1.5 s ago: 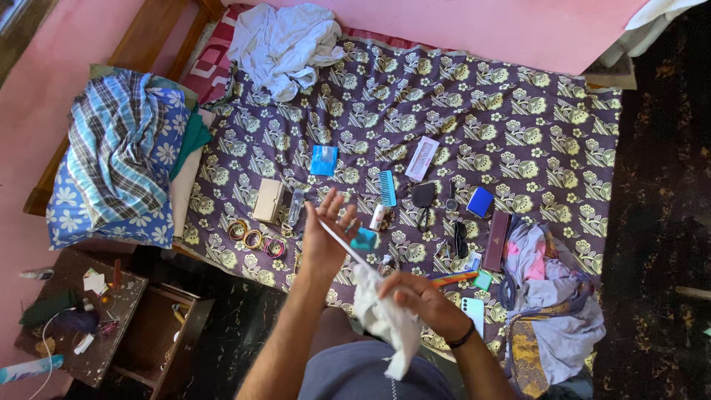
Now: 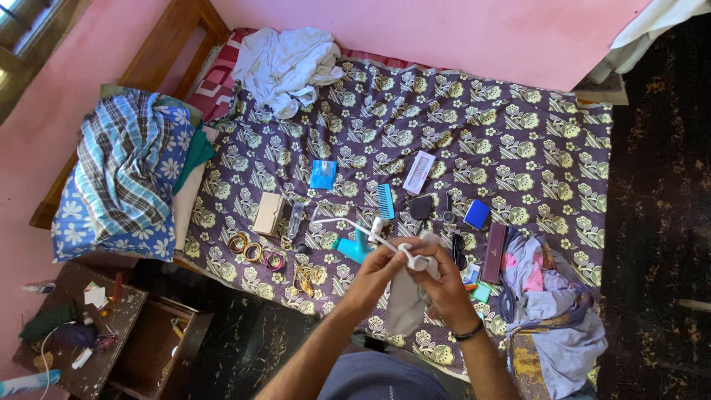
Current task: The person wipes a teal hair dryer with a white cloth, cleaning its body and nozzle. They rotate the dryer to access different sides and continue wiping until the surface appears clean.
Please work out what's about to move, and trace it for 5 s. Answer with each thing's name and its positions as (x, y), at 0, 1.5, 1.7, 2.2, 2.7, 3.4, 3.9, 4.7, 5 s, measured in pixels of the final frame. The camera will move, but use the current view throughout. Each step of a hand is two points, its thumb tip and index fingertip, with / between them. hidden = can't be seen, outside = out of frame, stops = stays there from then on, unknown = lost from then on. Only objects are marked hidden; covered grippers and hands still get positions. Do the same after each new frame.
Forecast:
white wiping cloth: (411, 289) (417, 290) (408, 294) (406, 305) (403, 310) (436, 251) (432, 255) (412, 270) (403, 294)
white hair dryer cord with plug: (372, 236) (383, 239) (360, 234) (358, 239) (359, 240) (413, 251) (394, 252) (376, 239) (369, 236)
left hand: (404, 253)/(419, 241) (376, 232)/(398, 233) (328, 210)/(348, 203) (316, 204)/(334, 207) (312, 214)/(328, 203) (407, 268)/(409, 258) (397, 274)/(394, 249) (386, 258)/(381, 231) (382, 247)/(369, 221)
right hand: (412, 269)/(413, 258) (416, 273)/(418, 267) (405, 285)/(409, 275) (400, 294)/(401, 282) (422, 279)/(407, 254) (447, 251)/(466, 224) (432, 270)/(449, 237) (410, 311)/(406, 297) (429, 295)/(423, 279)

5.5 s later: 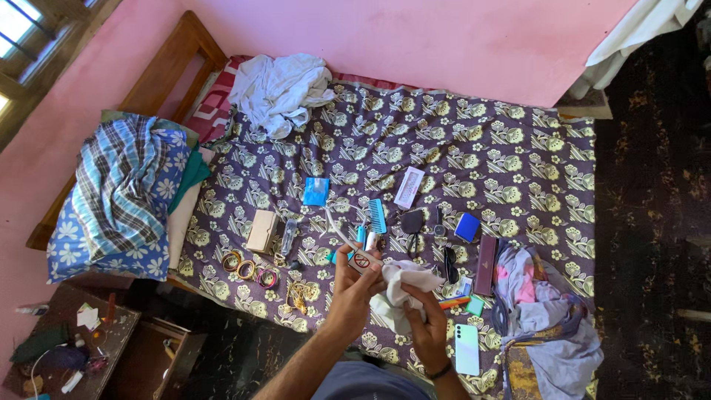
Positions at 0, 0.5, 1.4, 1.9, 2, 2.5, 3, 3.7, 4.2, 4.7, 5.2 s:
white wiping cloth: (403, 289) (412, 293) (384, 301) (425, 260) (396, 264) (395, 273) (400, 271) (390, 269) (392, 265) (411, 271) (407, 274)
white hair dryer cord with plug: (357, 253) (366, 251) (387, 252) (376, 260) (365, 286) (364, 296) (365, 272) (393, 305) (380, 291) (361, 285) (380, 272)
left hand: (375, 266)/(362, 247) (387, 268)/(377, 252) (368, 267)/(371, 263) (362, 271)/(376, 285) (355, 268)/(376, 292) (348, 266)/(378, 289) (351, 267)/(359, 269) (387, 295)/(376, 282) (389, 288)/(379, 279) (361, 272)/(370, 276) (378, 285)/(378, 285)
right hand: (410, 305)/(404, 286) (431, 285)/(419, 274) (400, 287)/(398, 272) (423, 289)/(418, 265) (386, 301)/(371, 285) (422, 261)/(413, 248) (416, 261)/(415, 248) (413, 285)/(402, 250) (413, 279)/(402, 246) (462, 269)/(449, 241) (407, 295)/(420, 252)

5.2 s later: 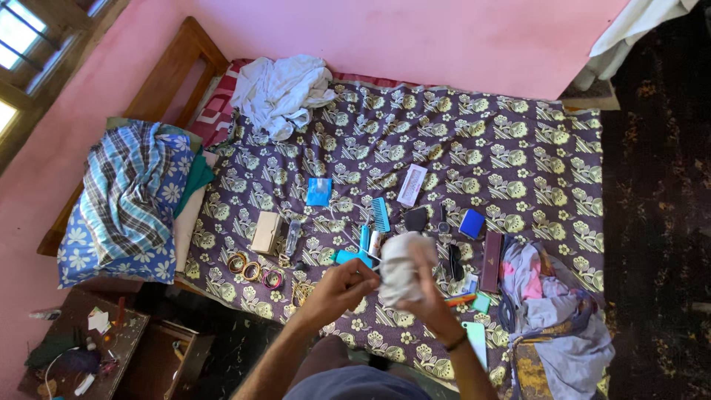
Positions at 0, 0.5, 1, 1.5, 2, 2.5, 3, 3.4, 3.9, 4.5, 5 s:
white wiping cloth: (402, 269) (358, 289) (360, 272) (340, 260) (340, 247) (297, 252) (319, 244) (334, 225) (349, 226) (338, 243) (321, 253)
white hair dryer cord with plug: (374, 268) (353, 258) (354, 250) (328, 257) (303, 243) (288, 243) (300, 249) (299, 256) (270, 271) (290, 249) (269, 252)
left hand: (372, 281)/(372, 281) (347, 257)/(356, 233) (338, 263)/(334, 263) (328, 275)/(316, 265) (264, 248)/(273, 254) (285, 230)/(291, 251) (285, 248)/(287, 258) (273, 262)/(276, 269) (208, 280)/(215, 300) (249, 250)/(243, 274) (243, 246)/(258, 275)
right hand: (402, 290)/(414, 247) (356, 289)/(351, 278) (348, 283)/(351, 265) (331, 264)/(335, 253) (336, 245)/(340, 239) (305, 285)/(309, 234) (323, 258)/(317, 243) (338, 240)/(328, 226) (356, 229)/(347, 214) (340, 248)/(337, 233) (327, 259)/(324, 243)

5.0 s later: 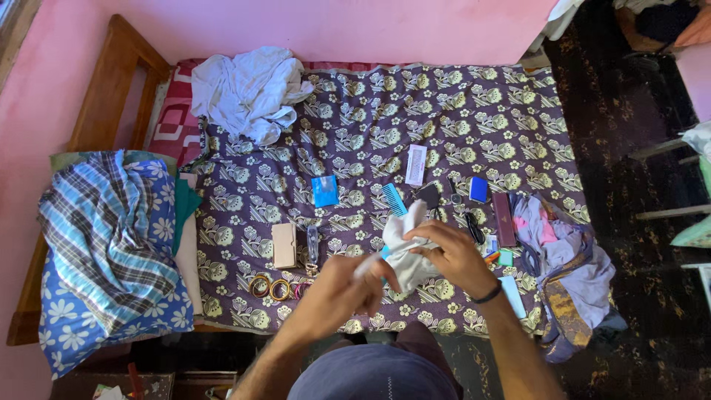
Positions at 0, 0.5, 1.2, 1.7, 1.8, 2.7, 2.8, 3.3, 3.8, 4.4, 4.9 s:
teal hair dryer: (384, 264) (384, 264) (400, 239) (408, 241) (406, 242) (380, 188) (390, 189) (423, 221) (403, 205) (392, 201) (391, 225)
white wiping cloth: (408, 247) (421, 256) (434, 224) (443, 227) (445, 226) (487, 262) (473, 241) (418, 297) (408, 284) (419, 282) (431, 217)
white hair dryer cord with plug: (372, 260) (372, 259) (412, 250) (399, 287) (394, 271) (447, 323) (455, 331) (446, 358) (385, 287) (385, 296) (462, 320)
left hand: (382, 260)/(396, 285) (336, 271)/(340, 256) (394, 262)/(392, 297) (352, 323)/(356, 343) (357, 281)/(372, 321) (366, 205)/(353, 189) (376, 209)/(349, 184) (402, 239)/(380, 180) (393, 226)/(358, 181) (386, 219)/(347, 179) (413, 236)/(379, 192)
right hand: (416, 251)/(410, 236) (434, 246)/(428, 232) (442, 228)/(439, 214) (460, 215)/(458, 208) (471, 214)/(465, 207) (519, 251)/(504, 225) (487, 244)/(484, 217) (429, 253)/(402, 237) (398, 265)/(412, 240) (402, 292)/(415, 267) (431, 226)/(441, 201)

